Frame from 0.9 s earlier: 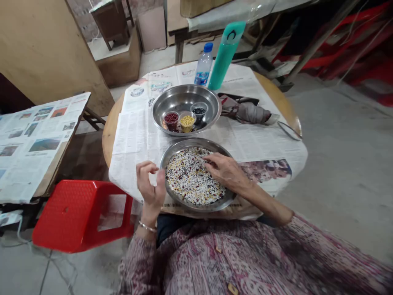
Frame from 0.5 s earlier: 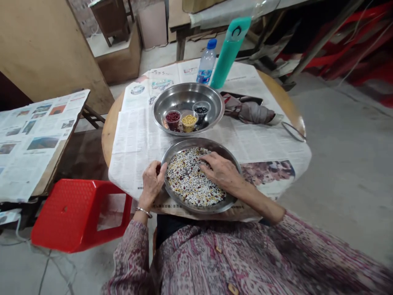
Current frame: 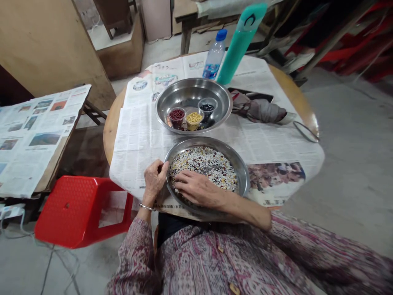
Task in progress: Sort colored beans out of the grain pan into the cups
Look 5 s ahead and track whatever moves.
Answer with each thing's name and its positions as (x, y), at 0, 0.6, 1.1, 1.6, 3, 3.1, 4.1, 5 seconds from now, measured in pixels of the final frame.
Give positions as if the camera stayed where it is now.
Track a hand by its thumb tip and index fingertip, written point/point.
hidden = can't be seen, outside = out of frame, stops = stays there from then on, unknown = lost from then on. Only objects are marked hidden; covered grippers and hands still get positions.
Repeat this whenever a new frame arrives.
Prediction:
right hand: (180, 191)/(177, 192) (205, 165)/(201, 167) (188, 156)/(187, 153) (183, 182)/(182, 185) (199, 198)/(190, 200) (196, 190)/(184, 189) (192, 164)/(187, 160) (192, 186)/(191, 191)

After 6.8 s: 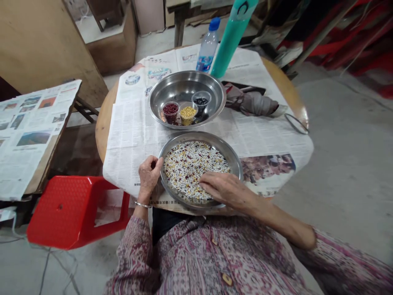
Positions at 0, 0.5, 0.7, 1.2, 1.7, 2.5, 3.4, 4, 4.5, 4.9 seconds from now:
pinch of red beans: hidden hidden (195, 160) (174, 113) (167, 110) hidden hidden hidden hidden hidden
right hand: (201, 183)/(201, 188) (202, 156)/(198, 158) (194, 160)/(194, 164) (175, 115)/(170, 115) (169, 111)/(167, 114) (176, 161)/(174, 165) (183, 183)/(184, 188) (181, 165)/(181, 167) (198, 159)/(195, 161) (195, 184)/(194, 185)

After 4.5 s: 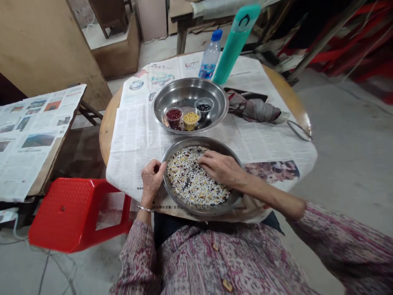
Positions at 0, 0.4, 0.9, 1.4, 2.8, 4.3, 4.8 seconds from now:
left hand: (164, 163)/(161, 171) (164, 163)/(161, 172) (163, 163)/(161, 171) (164, 164)/(162, 172) (163, 163)/(161, 171) (191, 166)/(186, 159) (222, 200)/(224, 192)
right hand: (202, 164)/(198, 166) (198, 189)/(197, 189) (180, 179)/(178, 180) (190, 172)/(186, 168) (175, 181)/(171, 181) (225, 182)/(218, 180) (231, 178)/(220, 169)

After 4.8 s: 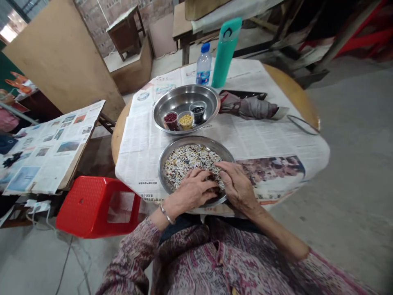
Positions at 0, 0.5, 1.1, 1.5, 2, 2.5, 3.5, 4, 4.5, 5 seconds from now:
left hand: (216, 195)/(218, 188) (201, 173)/(202, 167) (217, 193)/(215, 187) (182, 174)/(183, 169) (206, 172)/(212, 171) (214, 178)/(216, 163) (192, 170)/(197, 173) (167, 161)/(174, 160) (186, 171)/(192, 173) (199, 195)/(206, 198)

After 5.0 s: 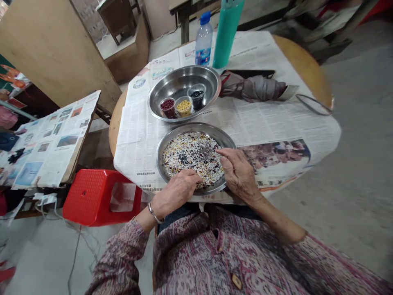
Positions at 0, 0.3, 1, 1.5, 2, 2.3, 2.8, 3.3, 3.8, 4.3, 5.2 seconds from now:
left hand: (196, 183)/(204, 186) (184, 175)/(191, 176) (198, 168)/(204, 168) (199, 174)/(207, 175) (203, 164)/(198, 150) (204, 167)/(211, 169) (175, 166)/(182, 167) (161, 159)/(169, 159) (162, 150)/(163, 146) stops
right hand: (222, 159)/(213, 152) (221, 159)/(214, 152) (221, 159)/(214, 152) (222, 159)/(213, 152) (222, 160)/(213, 152) (221, 160)/(213, 153) (220, 161)/(212, 155) (218, 162)/(212, 158) (205, 167)/(201, 162) (203, 158)/(200, 162) (194, 146)/(193, 144)

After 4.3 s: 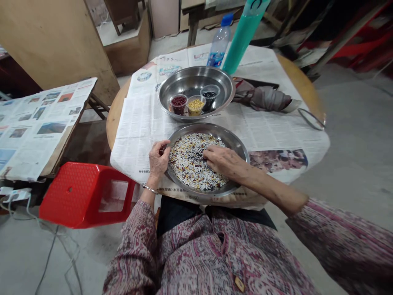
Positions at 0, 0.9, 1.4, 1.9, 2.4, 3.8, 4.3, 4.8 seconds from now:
few red beans: hidden hidden hidden hidden hidden hidden (218, 153) (195, 157)
right hand: (209, 159)/(205, 162) (201, 146)/(199, 144) (181, 160)/(177, 161) (202, 146)/(193, 147) (188, 171)/(186, 171) (223, 168)/(220, 175) (211, 155)/(206, 153) (193, 161)/(188, 163)

